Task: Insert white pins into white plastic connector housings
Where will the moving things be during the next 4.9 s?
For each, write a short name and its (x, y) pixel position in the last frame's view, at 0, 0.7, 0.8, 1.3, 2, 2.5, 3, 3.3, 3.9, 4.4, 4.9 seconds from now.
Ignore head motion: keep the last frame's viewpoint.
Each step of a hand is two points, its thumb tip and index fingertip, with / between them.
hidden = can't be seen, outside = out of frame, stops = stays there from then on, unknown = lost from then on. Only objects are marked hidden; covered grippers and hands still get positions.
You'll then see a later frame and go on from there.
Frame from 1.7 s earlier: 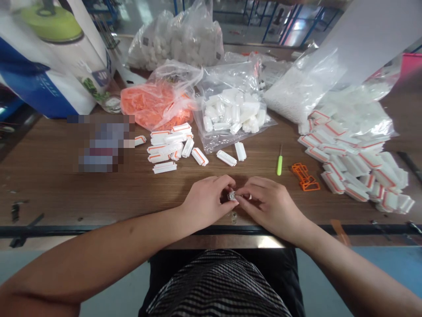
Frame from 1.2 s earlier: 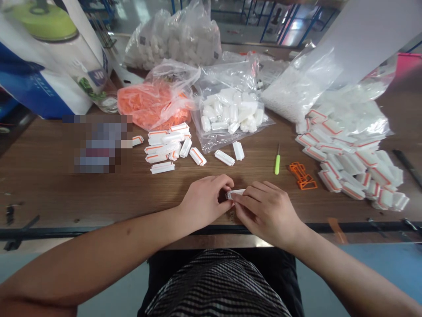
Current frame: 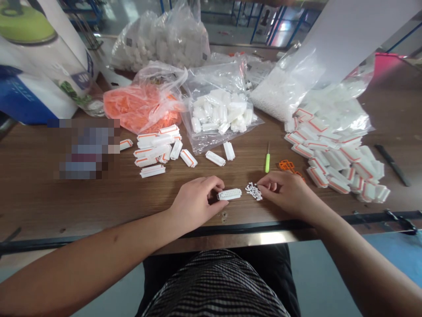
small white pin: hidden (266, 187) (263, 188) (227, 193) hidden hidden hidden hidden hidden hidden hidden
small white pin: hidden hidden hidden hidden hidden hidden (254, 182) (233, 191) (226, 194) hidden hidden
right hand: (261, 186)/(260, 191) (266, 187)/(268, 192) (262, 187)/(264, 192) (229, 190)/(229, 198) (232, 192)/(229, 198) (251, 180)/(246, 183) (257, 181)/(258, 187) (238, 188)/(239, 196) (228, 193)/(230, 199) (232, 197)/(225, 199) (260, 180)/(257, 184)

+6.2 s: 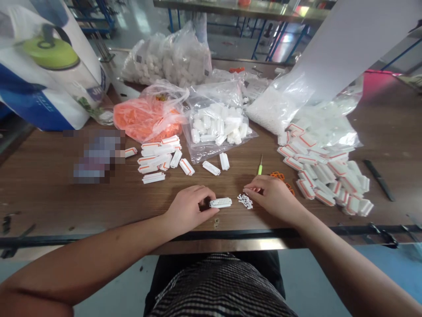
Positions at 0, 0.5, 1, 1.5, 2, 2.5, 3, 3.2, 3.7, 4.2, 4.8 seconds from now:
small white pin: hidden (242, 192) (222, 201) hidden hidden hidden hidden hidden hidden hidden hidden
small white pin: hidden hidden hidden hidden hidden hidden hidden hidden (248, 193) (221, 201) (221, 201)
right hand: (247, 189)/(245, 194) (244, 191)/(245, 197) (223, 200)/(225, 207) (222, 203)/(221, 207) (227, 204)/(221, 204) (252, 189)/(249, 192) (249, 192)/(247, 197) (252, 191)/(249, 195) (250, 192)/(250, 200) (223, 201)/(223, 208) (223, 199)/(223, 205)

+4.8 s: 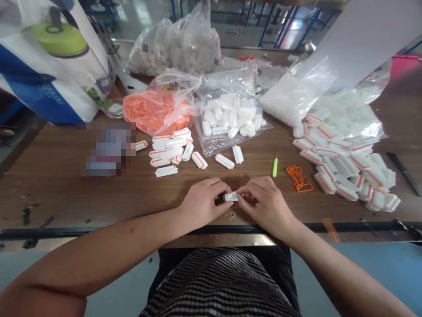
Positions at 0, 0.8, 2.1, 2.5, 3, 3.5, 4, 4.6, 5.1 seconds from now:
small white pin: hidden hidden (264, 191) (248, 194) (238, 192) hidden hidden hidden hidden
right hand: (238, 192)/(239, 198) (239, 194)/(238, 201) (266, 190)/(267, 196) (252, 191)/(251, 196) (240, 192)/(238, 197) (243, 194)/(237, 196) (261, 185)/(256, 189) (271, 191)/(272, 198) (270, 190)/(266, 193)

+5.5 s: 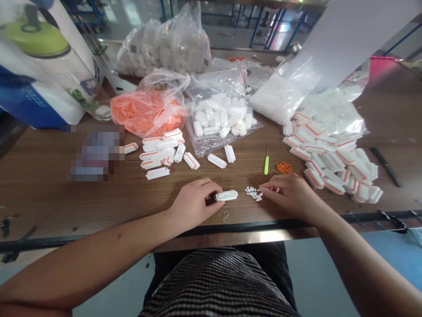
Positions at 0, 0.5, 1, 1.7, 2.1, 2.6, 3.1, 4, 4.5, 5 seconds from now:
white plastic connector housing: (227, 195) (226, 196) (226, 196) (223, 197) (225, 196) (226, 200) (230, 203) (233, 204) stops
small white pin: hidden hidden (256, 191) (229, 195) hidden hidden hidden hidden hidden hidden
small white pin: hidden hidden hidden hidden hidden hidden hidden hidden (262, 189) (239, 201)
left hand: (222, 200)/(221, 196) (222, 199)/(221, 196) (222, 199)/(221, 196) (222, 201)/(222, 197) (221, 201)/(221, 197) (222, 204)/(222, 200) (224, 207)/(225, 202) (230, 211)/(229, 202) (230, 210)/(230, 206) (230, 211)/(230, 206)
right hand: (261, 188)/(259, 193) (257, 189)/(259, 197) (258, 190)/(260, 197) (230, 193)/(234, 201) (231, 200)/(228, 201) (261, 184)/(258, 188) (265, 188)/(266, 195) (264, 186)/(261, 189) (265, 187)/(265, 192) (242, 200)/(241, 207)

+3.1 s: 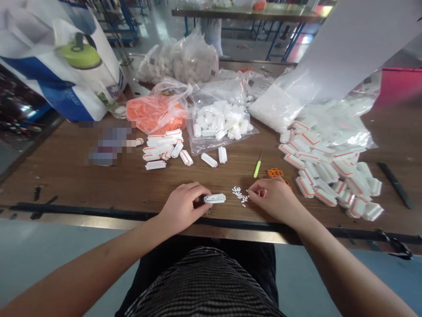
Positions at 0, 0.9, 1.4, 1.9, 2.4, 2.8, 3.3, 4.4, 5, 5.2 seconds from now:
small white pin: hidden hidden (249, 191) (221, 197) hidden hidden hidden hidden hidden hidden
small white pin: hidden hidden hidden hidden hidden hidden hidden (247, 194) (219, 200) hidden
right hand: (252, 191)/(252, 198) (251, 188)/(248, 192) (251, 189)/(252, 195) (224, 197)/(223, 204) (223, 199)/(221, 203) (236, 195)/(234, 197) (248, 192)/(247, 196) (248, 194)/(249, 200) (221, 200)/(221, 207) (221, 205)/(219, 207)

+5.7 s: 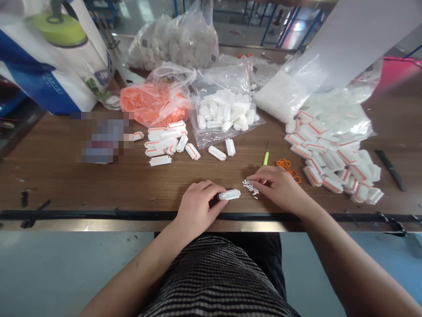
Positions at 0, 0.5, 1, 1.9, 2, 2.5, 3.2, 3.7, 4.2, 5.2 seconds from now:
small white pin: hidden hidden hidden hidden hidden (258, 181) (236, 189) (236, 191) hidden hidden
right hand: (251, 180)/(248, 183) (261, 181)/(261, 187) (264, 181)/(260, 184) (261, 181)/(260, 186) (260, 181)/(259, 186) (260, 182)/(259, 186) (238, 187)/(238, 193) (238, 190)/(237, 196) (240, 191)/(235, 195) (259, 177)/(258, 183)

